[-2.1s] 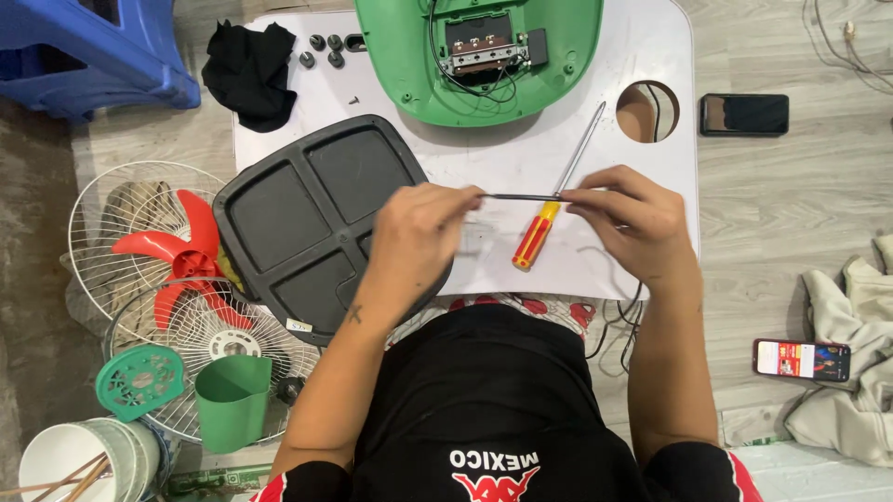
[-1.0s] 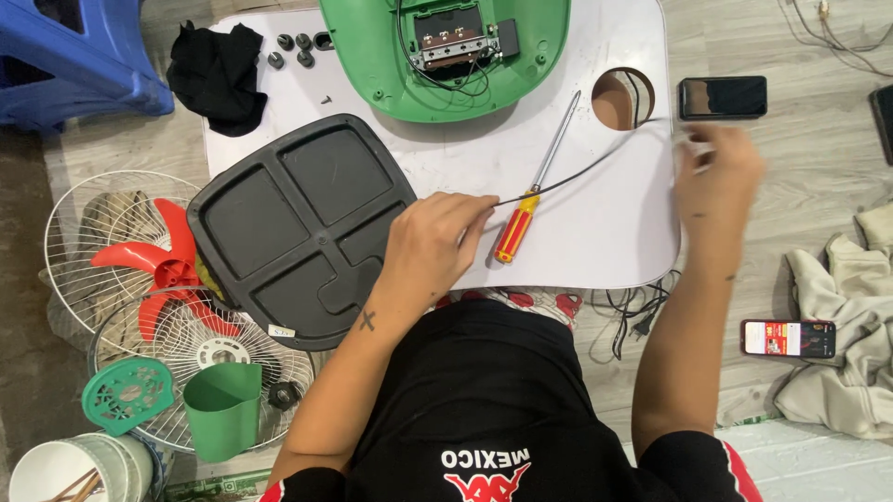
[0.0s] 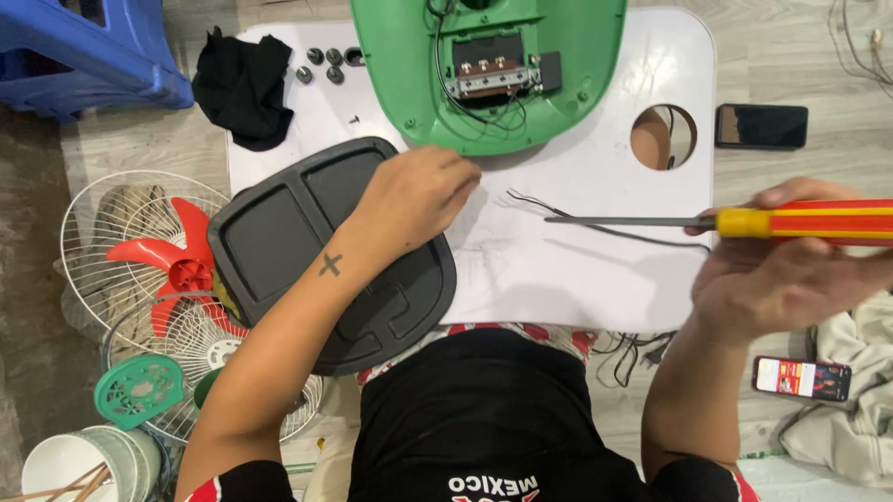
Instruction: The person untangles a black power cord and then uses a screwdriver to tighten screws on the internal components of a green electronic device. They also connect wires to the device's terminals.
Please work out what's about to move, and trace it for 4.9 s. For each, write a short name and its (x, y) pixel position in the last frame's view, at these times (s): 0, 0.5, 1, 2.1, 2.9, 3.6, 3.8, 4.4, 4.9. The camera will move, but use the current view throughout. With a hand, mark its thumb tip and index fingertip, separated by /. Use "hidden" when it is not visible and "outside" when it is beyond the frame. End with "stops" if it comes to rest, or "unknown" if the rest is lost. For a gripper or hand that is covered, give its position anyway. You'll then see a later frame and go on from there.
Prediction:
red and yellow screwdriver: (754, 223) (584, 16) outside (467, 8) (456, 8) (460, 7) (461, 12) (427, 47) (443, 27)
green plastic fan base: (486, 42) (486, 42) (486, 42) (486, 42) (486, 42) (486, 42) (486, 42) (473, 17) outside
left hand: (471, 184)/(468, 179) (433, 115)/(440, 99) (432, 121)/(435, 114) (430, 121)/(439, 106) (430, 113)/(439, 104) (429, 122)/(440, 108) (430, 121)/(439, 108) (447, 111)/(449, 104) (392, 72)/(328, 3)
right hand: (789, 244)/(830, 215) (618, 56)/outside (512, 39)/outside (497, 49)/outside (489, 51)/outside (499, 45)/outside (484, 51)/outside (410, 90)/(417, 48) (429, 78)/(459, 18)

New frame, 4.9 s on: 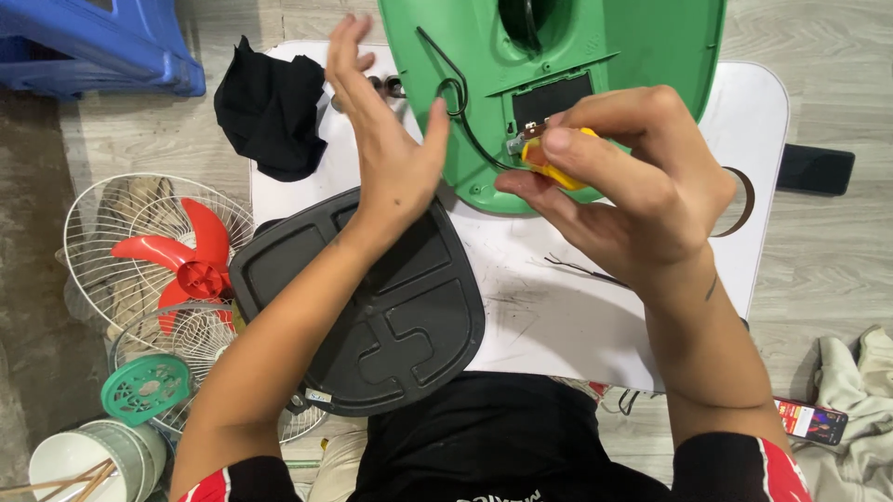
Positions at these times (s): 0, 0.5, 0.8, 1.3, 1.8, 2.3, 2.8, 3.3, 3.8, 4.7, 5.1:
red and yellow screwdriver: (543, 153) (573, 175) (568, 189) (564, 184) (574, 186) (561, 200) (549, 202) (560, 195) (571, 196) (587, 213) (578, 222)
green plastic fan base: (550, 70) (561, 75) (554, 79) (553, 86) (553, 104) (554, 116) (556, 119) (553, 145) (577, 151) stops
left hand: (440, 109)/(378, 34) (468, 129)/(444, 62) (463, 132)/(439, 64) (464, 131)/(442, 62) (463, 129)/(439, 60) (464, 125)/(411, 57) (465, 128)/(413, 58) (460, 134)/(389, 40) (471, 155)/(520, 135) (516, 152)/(515, 144) (513, 153)/(514, 144)
right hand: (502, 171)/(562, 143) (547, 196)/(611, 189) (567, 204)/(582, 222) (538, 208)/(592, 200) (558, 206)/(610, 159) (552, 191)/(588, 172) (569, 197)/(534, 177) (595, 191)/(572, 152) (610, 193)/(591, 148) (617, 207)/(586, 181) (601, 224)/(577, 196)

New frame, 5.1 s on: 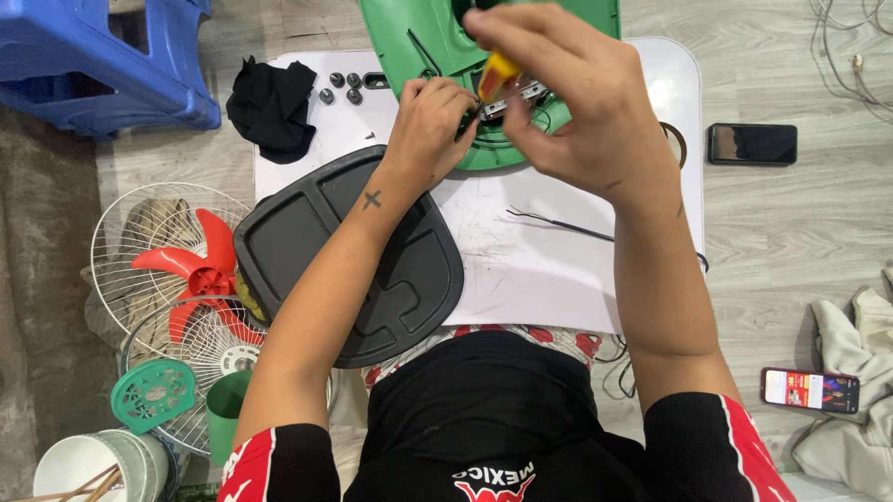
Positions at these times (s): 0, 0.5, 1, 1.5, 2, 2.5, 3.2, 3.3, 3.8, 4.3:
black power cord: (586, 231) (586, 231) (586, 231) (586, 231) (586, 231) (586, 231) (586, 231) (586, 231) (673, 249) (659, 247)
red and yellow screwdriver: (493, 79) (504, 74) (506, 65) (507, 66) (503, 61) (558, 49) (601, 152) (587, 161) (576, 161) (576, 161)
right hand: (512, 83)/(471, 24) (483, 75)/(484, 28) (535, 59)/(492, 0) (495, 68)/(481, 14) (530, 64)/outside (566, 39)/outside (644, 148)/(655, 133) (625, 162)/(629, 144) (559, 234)/(565, 206) (558, 228)/(554, 217)

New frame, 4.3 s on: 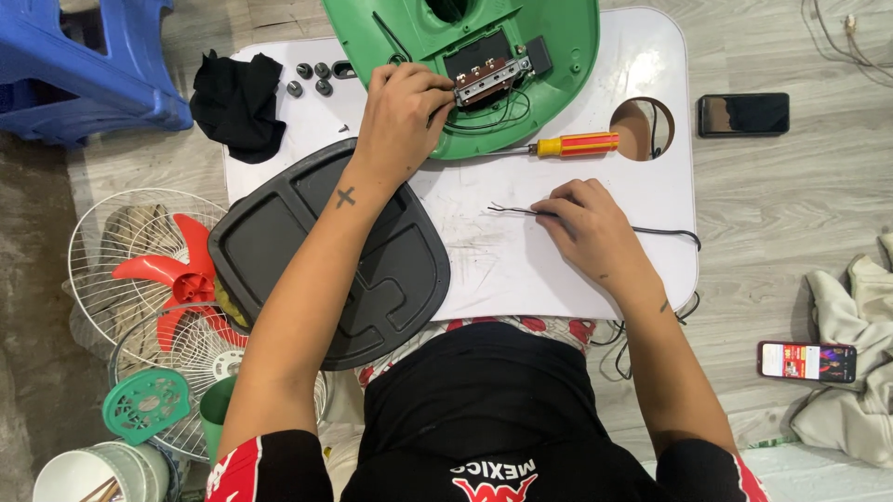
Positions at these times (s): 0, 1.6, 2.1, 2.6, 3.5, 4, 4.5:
black power cord: (645, 230) hidden hidden outside outside outside hidden
left hand: (451, 101)/(453, 98) (443, 89)/(447, 42) (445, 99)/(445, 36) (449, 100)/(449, 31) (434, 95)/(439, 32) (436, 98)/(444, 37) (434, 94)/(424, 15)

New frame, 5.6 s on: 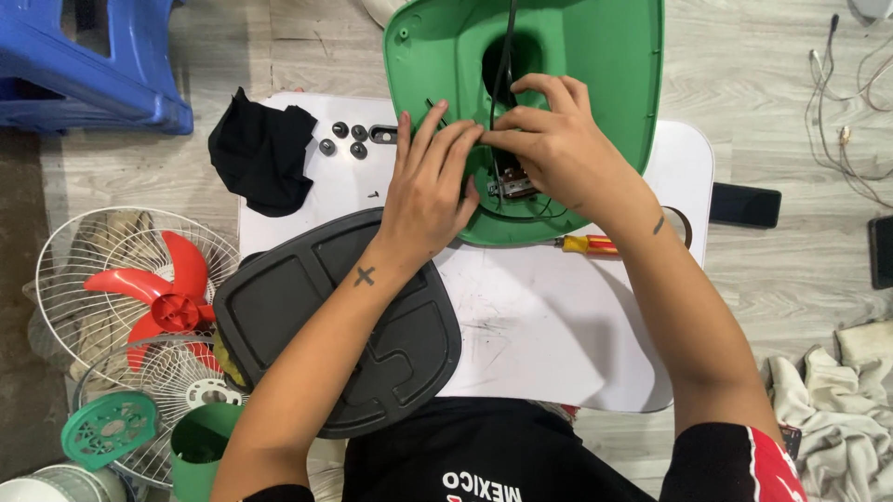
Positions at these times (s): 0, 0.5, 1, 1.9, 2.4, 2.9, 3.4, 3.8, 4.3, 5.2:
black power cord: (500, 77) (506, 81) (498, 96) (493, 106) (498, 107) (497, 110) (495, 106) (495, 102) (513, 99) (550, 104)
left hand: (461, 170)/(477, 129) (478, 174)/(471, 180) (483, 178)/(475, 180) (486, 176)/(475, 172) (487, 179)/(478, 174) (485, 187)/(496, 180) (483, 188)/(476, 190) (479, 189)/(471, 182) (499, 183)/(486, 194) (474, 161)/(465, 168)
right hand: (522, 140)/(484, 132) (494, 150)/(504, 131) (497, 160)/(487, 152) (494, 161)/(488, 158) (504, 161)/(494, 163) (501, 163)/(494, 168) (502, 152)/(504, 171) (507, 147)/(492, 150) (514, 136)/(492, 131) (536, 141)/(537, 151)

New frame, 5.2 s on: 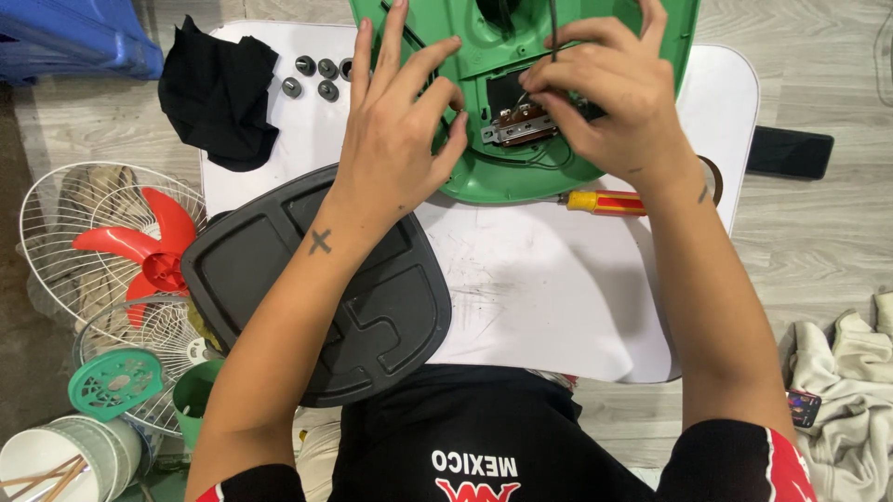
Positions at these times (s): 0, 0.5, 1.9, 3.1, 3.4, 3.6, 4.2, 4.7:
black power cord: (554, 28) (522, 50) (521, 52) (507, 57) (506, 59) (502, 58) (498, 66) (487, 69)
small silver screw: hidden hidden (494, 230) (494, 230) (494, 230) (494, 230) (489, 234) (494, 154)
left hand: (460, 105)/(449, 114) (482, 186)/(475, 182) (502, 144)/(480, 109) (492, 153)/(478, 137) (494, 133)/(473, 112) (493, 136)/(480, 111) (486, 148)/(482, 141) (472, 145)/(465, 137)
right hand: (536, 78)/(536, 91) (497, 111)/(507, 117) (493, 111)/(501, 117) (490, 115)/(495, 109) (490, 117)/(500, 110) (494, 115)/(510, 97) (504, 243)/(494, 232) (507, 157)/(504, 151)

